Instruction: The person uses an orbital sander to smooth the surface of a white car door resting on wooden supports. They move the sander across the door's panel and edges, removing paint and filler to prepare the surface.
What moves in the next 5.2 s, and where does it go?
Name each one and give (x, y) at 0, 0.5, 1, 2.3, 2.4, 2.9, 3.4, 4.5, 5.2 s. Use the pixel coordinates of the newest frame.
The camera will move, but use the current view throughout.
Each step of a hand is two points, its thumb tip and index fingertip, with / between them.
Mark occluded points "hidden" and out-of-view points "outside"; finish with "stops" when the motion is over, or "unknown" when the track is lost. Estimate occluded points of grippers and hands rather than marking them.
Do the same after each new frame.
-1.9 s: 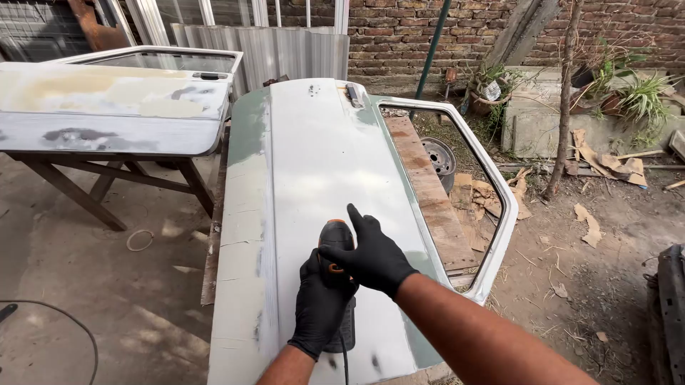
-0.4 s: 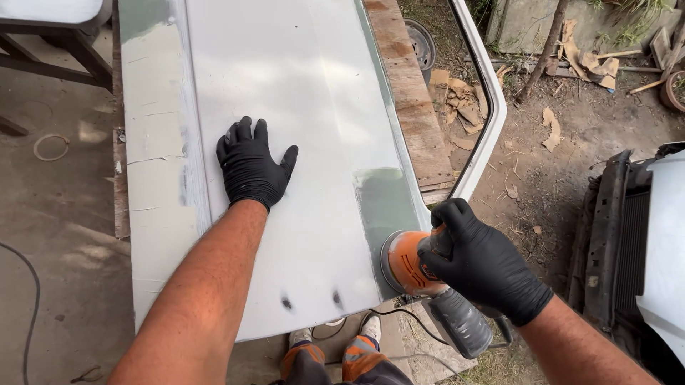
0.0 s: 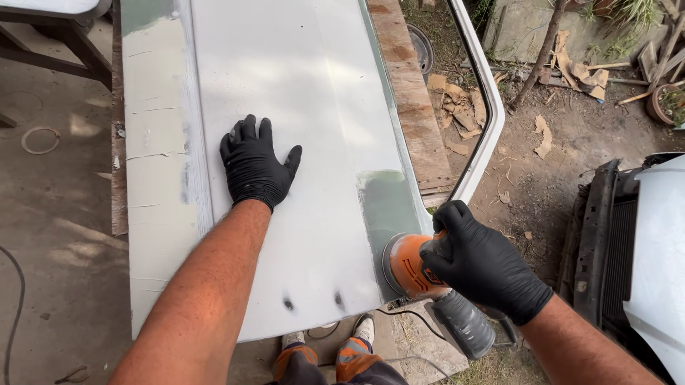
orange and black orbital sander: (426, 269) (432, 273) (436, 262) (424, 281) (423, 275) (438, 251) (424, 230) (404, 186) (399, 184)
right hand: (429, 259)/(439, 231) (439, 275)/(455, 218) (449, 264)/(456, 204) (437, 291)/(438, 229) (438, 283)/(438, 219) (443, 240)/(459, 185) (430, 219)/(447, 180) (402, 163)/(415, 118) (400, 161)/(412, 114)

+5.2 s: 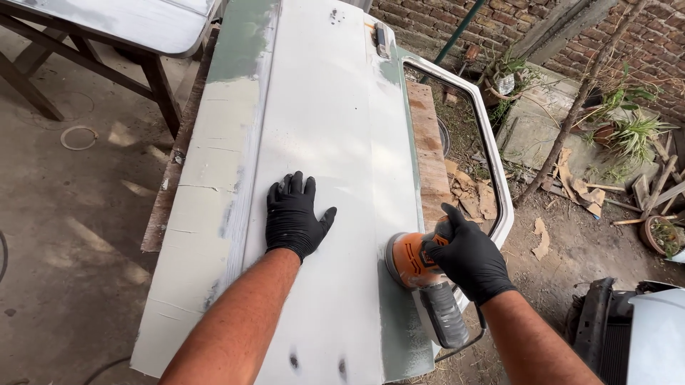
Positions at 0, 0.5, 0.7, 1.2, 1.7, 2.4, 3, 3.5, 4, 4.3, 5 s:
orange and black orbital sander: (420, 264) (427, 270) (422, 268) (413, 265) (411, 255) (418, 263) (414, 265) (419, 283) (415, 278) (413, 254) (421, 261)
right hand: (425, 245)/(442, 205) (431, 250)/(450, 217) (426, 247)/(444, 210) (410, 245)/(429, 204) (409, 235)/(427, 195) (418, 245)/(436, 205) (413, 248)/(432, 208) (424, 275)/(437, 225) (412, 265)/(427, 220) (410, 237)/(424, 197) (421, 245)/(435, 201)

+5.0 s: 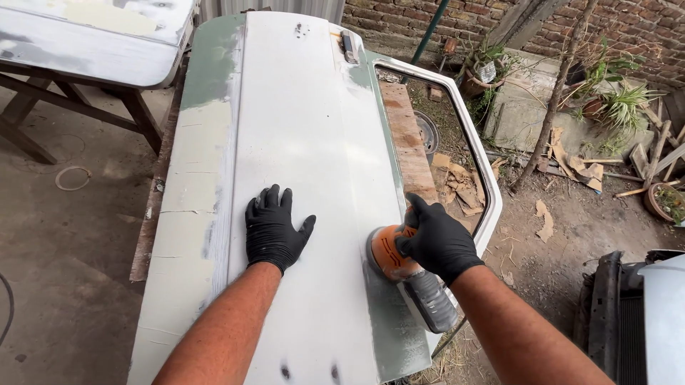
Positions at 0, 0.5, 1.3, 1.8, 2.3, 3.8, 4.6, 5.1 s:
orange and black orbital sander: (401, 257) (405, 261) (415, 279) (411, 276) (410, 279) (403, 276) (399, 273) (419, 264)
right hand: (399, 241)/(409, 196) (401, 242)/(414, 200) (413, 263)/(429, 218) (414, 259)/(428, 203) (412, 264)/(430, 221) (407, 271)/(422, 221) (400, 263)/(414, 215) (422, 248)/(441, 208)

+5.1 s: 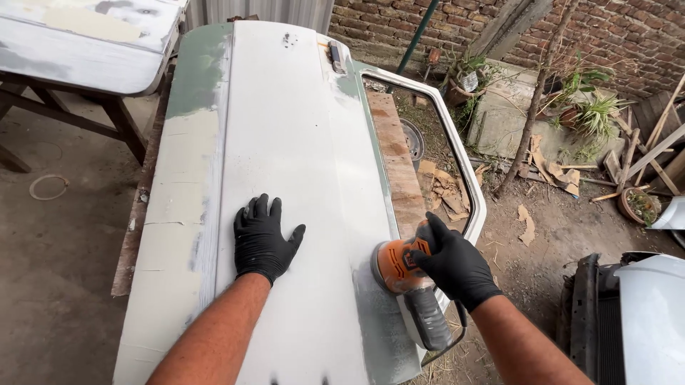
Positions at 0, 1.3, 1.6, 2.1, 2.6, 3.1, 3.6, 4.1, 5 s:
orange and black orbital sander: (407, 271) (401, 276) (406, 277) (398, 292) (407, 277) (398, 285) (395, 312) (403, 276) (403, 279)
right hand: (410, 255)/(427, 215) (401, 261)/(419, 222) (409, 261)/(426, 224) (398, 279)/(417, 235) (410, 260)/(431, 222) (400, 269)/(417, 229) (403, 311)/(414, 258) (405, 262)/(419, 218) (407, 269)/(422, 225)

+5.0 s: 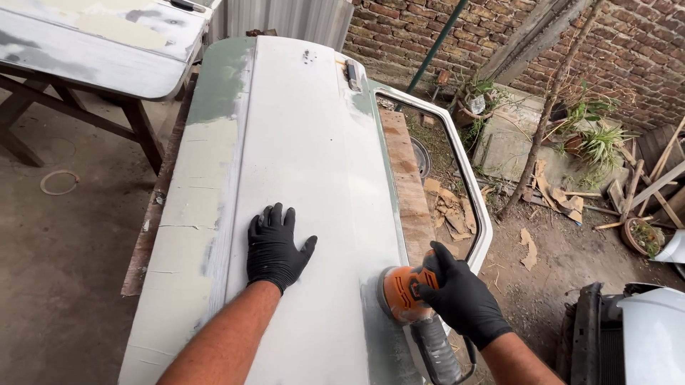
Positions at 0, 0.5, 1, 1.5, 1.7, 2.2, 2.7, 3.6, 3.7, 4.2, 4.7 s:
orange and black orbital sander: (412, 297) (404, 295) (400, 290) (415, 306) (416, 331) (410, 286) (404, 312) (416, 309) (415, 337) (416, 303) (440, 384)
right hand: (417, 288)/(432, 244) (408, 287)/(421, 241) (401, 283)/(415, 237) (419, 297)/(434, 262) (427, 334)/(440, 279) (406, 277)/(426, 230) (414, 315)/(420, 260) (418, 293)/(426, 248) (423, 335)/(428, 282) (421, 292)/(429, 242) outside/(460, 336)

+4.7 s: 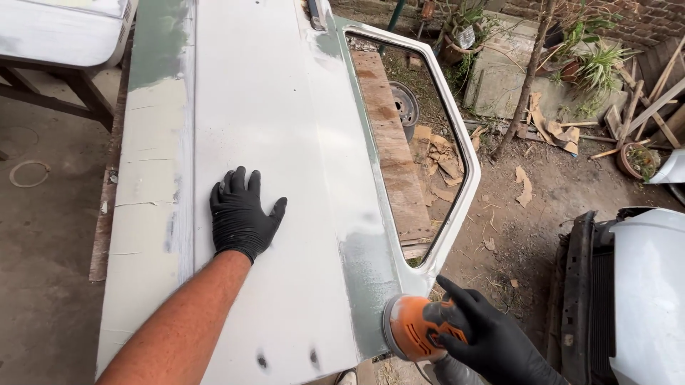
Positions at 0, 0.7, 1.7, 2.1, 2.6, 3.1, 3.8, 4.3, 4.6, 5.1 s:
orange and black orbital sander: (423, 329) (416, 321) (411, 264) (420, 300) (404, 237) (415, 296) (419, 319) (429, 342) (417, 271) (435, 310)
right hand: (442, 338)/(441, 280) (430, 327)/(432, 263) (417, 254)/(426, 204) (426, 300)/(435, 244) (402, 223)/(409, 176) (423, 295)/(432, 237) (432, 321)/(437, 263) (446, 350)/(455, 290) (423, 265)/(431, 214) (441, 315)/(443, 256)

